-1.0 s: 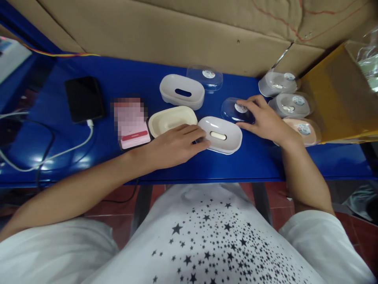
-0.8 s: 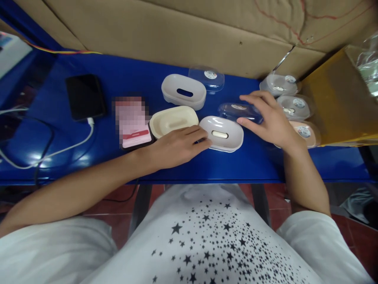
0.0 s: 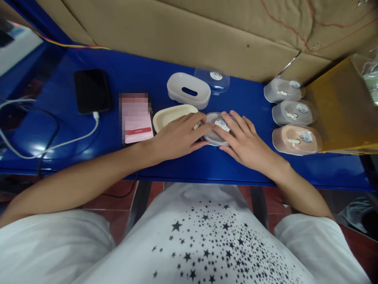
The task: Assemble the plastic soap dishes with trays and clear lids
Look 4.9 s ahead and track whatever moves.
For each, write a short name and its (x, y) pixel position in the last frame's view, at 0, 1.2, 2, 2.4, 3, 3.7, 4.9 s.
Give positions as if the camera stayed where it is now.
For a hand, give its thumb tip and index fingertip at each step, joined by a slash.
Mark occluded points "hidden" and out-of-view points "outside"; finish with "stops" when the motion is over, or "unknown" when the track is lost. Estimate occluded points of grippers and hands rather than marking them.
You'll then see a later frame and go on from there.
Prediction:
grey slotted soap dish: (219, 131) (220, 126) (256, 92) stops
clear lid with sticker: (219, 127) (221, 122) (257, 86) stops
grey slotted soap dish: (188, 91) (188, 91) (188, 91) (188, 91) (210, 110) (210, 126) (218, 125)
cream drip tray: (174, 118) (174, 118) (189, 118) (213, 136) (213, 136) (211, 144) hidden
clear lid with sticker: (212, 80) (212, 80) (212, 80) (212, 80) (212, 80) (212, 80) (215, 98)
left hand: (206, 139)/(211, 129) (204, 136)/(214, 121) (195, 125)/(190, 120) (204, 141)/(217, 133) (203, 128)/(209, 124) (204, 142)/(208, 138) (209, 110)/(207, 95)
right hand: (221, 146)/(210, 125) (225, 142)/(219, 114) (257, 109)/(254, 99) (217, 156)/(209, 128) (221, 144)/(218, 114) (217, 147)/(210, 138) (233, 134)/(231, 104)

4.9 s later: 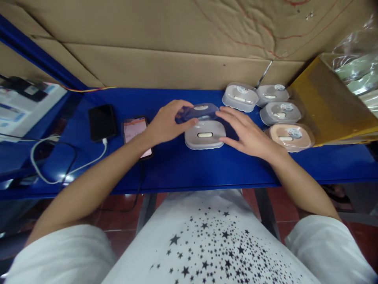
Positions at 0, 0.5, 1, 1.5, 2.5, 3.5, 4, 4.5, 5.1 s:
grey slotted soap dish: (205, 135) (206, 135) (203, 133) (205, 132) (237, 123) (198, 136) (190, 135) (195, 132) (200, 136)
clear lid with sticker: (198, 113) (206, 130) (202, 128) (204, 127) (239, 118) (201, 131) (174, 105) (166, 105) (166, 105)
peach slotted soap dish: (289, 139) (289, 139) (289, 139) (289, 139) (289, 139) (284, 142) (242, 148) (234, 137) (216, 107)
clear lid with sticker: (291, 135) (291, 135) (291, 135) (291, 135) (291, 135) (288, 136) (252, 123) (228, 110) (228, 110)
left hand: (196, 123)/(194, 110) (198, 149)/(206, 126) (196, 145)/(206, 123) (199, 143)/(207, 122) (198, 145)/(206, 128) (200, 147)/(205, 128) (182, 113)/(183, 105) (197, 143)/(199, 137) (201, 145)/(204, 142)
right hand: (219, 140)/(213, 115) (218, 145)/(207, 126) (214, 145)/(206, 123) (216, 143)/(208, 121) (245, 133)/(244, 115) (272, 126)/(268, 108) (251, 135)/(247, 118) (238, 149)/(229, 141) (228, 114)/(219, 106)

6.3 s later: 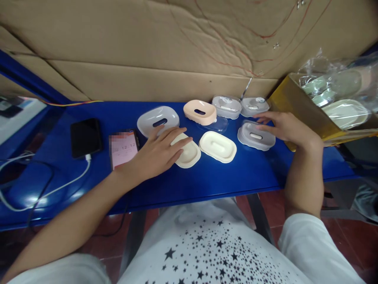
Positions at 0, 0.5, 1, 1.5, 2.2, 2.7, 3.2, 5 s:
grey slotted soap dish: (227, 108) (227, 108) (227, 108) (227, 108) (220, 115) (219, 120) stops
cream drip tray: (184, 151) (183, 150) (180, 151) (178, 151) (178, 153) (179, 152) (180, 152) (177, 154)
grey slotted soap dish: (256, 136) (253, 142) (243, 141) stops
left hand: (179, 149)/(192, 141) (187, 157)/(195, 153) (184, 157)/(196, 155) (185, 157)/(196, 156) (186, 159)/(196, 158) stops
right hand: (256, 127)/(252, 118) (248, 147)/(247, 143) (242, 119)/(238, 111) (238, 103)/(235, 97) (228, 107)/(222, 107) (252, 92)/(243, 94) (257, 92)/(251, 97) unknown

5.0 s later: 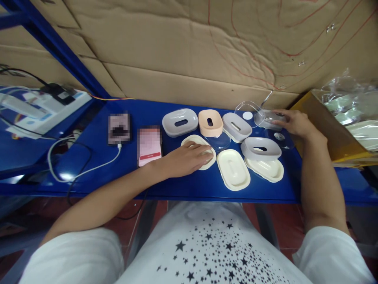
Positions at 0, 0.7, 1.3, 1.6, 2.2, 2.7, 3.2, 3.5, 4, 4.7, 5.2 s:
grey slotted soap dish: (237, 127) (237, 127) (237, 127) (237, 127) (237, 127) (237, 127) (236, 125) (252, 111) (249, 117) stops
cream drip tray: (232, 133) (232, 133) (232, 133) (232, 133) (232, 133) (232, 133) (232, 133) (232, 133) (235, 128) (230, 124) (230, 124)
cream drip tray: (198, 152) (198, 151) (199, 152) (198, 152) (199, 152) (198, 151) (198, 152) (198, 152) (198, 148) (190, 154) (202, 162)
cream drip tray: (233, 170) (233, 170) (233, 170) (233, 170) (233, 170) (233, 170) (233, 170) (233, 170) (233, 170) (222, 160) (216, 154)
grey slotted soap dish: hidden (266, 120) (264, 119) (265, 118) (269, 119) (266, 122) (277, 125) stops
clear lid with sticker: hidden (267, 116) (265, 115) (265, 114) (271, 116) (275, 104) hidden hidden hidden hidden hidden
left hand: (204, 160)/(211, 158) (204, 161)/(211, 158) (205, 161)/(211, 158) (205, 161)/(210, 159) (204, 160)/(211, 157) (205, 161)/(211, 158) (205, 160)/(211, 158) (205, 162)/(211, 159) (208, 152)/(204, 147) (186, 162)/(198, 142) (205, 183)/(215, 140)

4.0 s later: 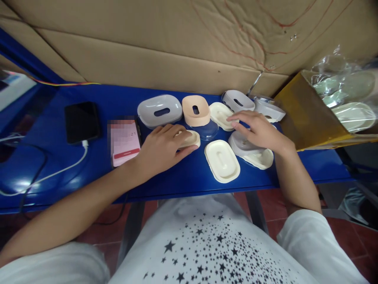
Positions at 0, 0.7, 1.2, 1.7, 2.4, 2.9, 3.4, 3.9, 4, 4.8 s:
cream drip tray: (183, 140) (175, 147) (190, 156) (181, 146) (174, 139) stops
cream drip tray: (222, 161) (211, 152) (205, 145) (215, 136) (228, 128) stops
grey slotted soap dish: (243, 144) (243, 144) (243, 144) (243, 144) (229, 160) (215, 156) (214, 156) (214, 155) (213, 155) (214, 162)
clear lid with sticker: (269, 130) (269, 130) (269, 130) (269, 130) (269, 130) (269, 130) (269, 130) (269, 130) (269, 130) (264, 150)
cream drip tray: (258, 158) (258, 158) (258, 158) (250, 166) (240, 178) (239, 171) (223, 168) (216, 169) (215, 169) hidden
left hand: (194, 145)/(190, 139) (171, 157)/(183, 134) (194, 177)/(202, 131) (173, 160)/(186, 138) (190, 159)/(204, 144) (195, 165)/(199, 164) (203, 172)/(202, 164) (203, 169)/(207, 162) (202, 170)/(206, 164) (201, 176)/(202, 170)
right hand: (232, 126)/(224, 125) (217, 167)/(207, 160) (203, 162)/(195, 154) (220, 147)/(212, 143) (231, 175)/(227, 160) (240, 188)/(239, 174) (230, 172)/(240, 145) (228, 171)/(224, 154) (229, 172)/(224, 156) (266, 155)/(268, 145)

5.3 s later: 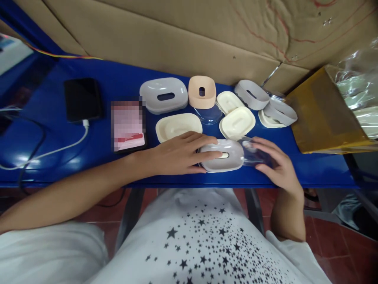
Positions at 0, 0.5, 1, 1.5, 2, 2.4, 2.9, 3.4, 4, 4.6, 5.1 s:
cream drip tray: (237, 124) (237, 124) (237, 124) (237, 124) (237, 124) (237, 124) (237, 124) (237, 121) (253, 125) (255, 137) (206, 169)
grey slotted soap dish: (222, 155) (221, 156) (222, 155) (216, 151) (207, 143) (209, 146) (213, 148) (213, 151) (217, 156) (218, 136) (221, 134)
clear lid with sticker: (253, 151) (221, 152) (222, 151) (216, 148) (207, 139) (209, 143) (213, 145) (213, 148) (217, 153) (218, 133) (222, 130)
left hand: (204, 167)/(220, 156) (205, 167)/(218, 155) (206, 166)/(217, 154) (203, 163)/(209, 152) (200, 153)/(206, 139) (197, 157)/(206, 146) (200, 158)/(208, 149) (199, 165)/(202, 156) (204, 166)/(206, 157) (207, 152)/(215, 134) (182, 136)/(183, 123)
right hand: (253, 164)/(252, 144) (231, 170)/(228, 152) (231, 170)/(233, 153) (226, 166)/(216, 149) (214, 156)/(202, 143) (217, 163)/(204, 152) (217, 165)/(205, 153) (237, 133)/(215, 121) (228, 129)/(216, 117) (261, 161)/(258, 145) (214, 190)/(204, 182)

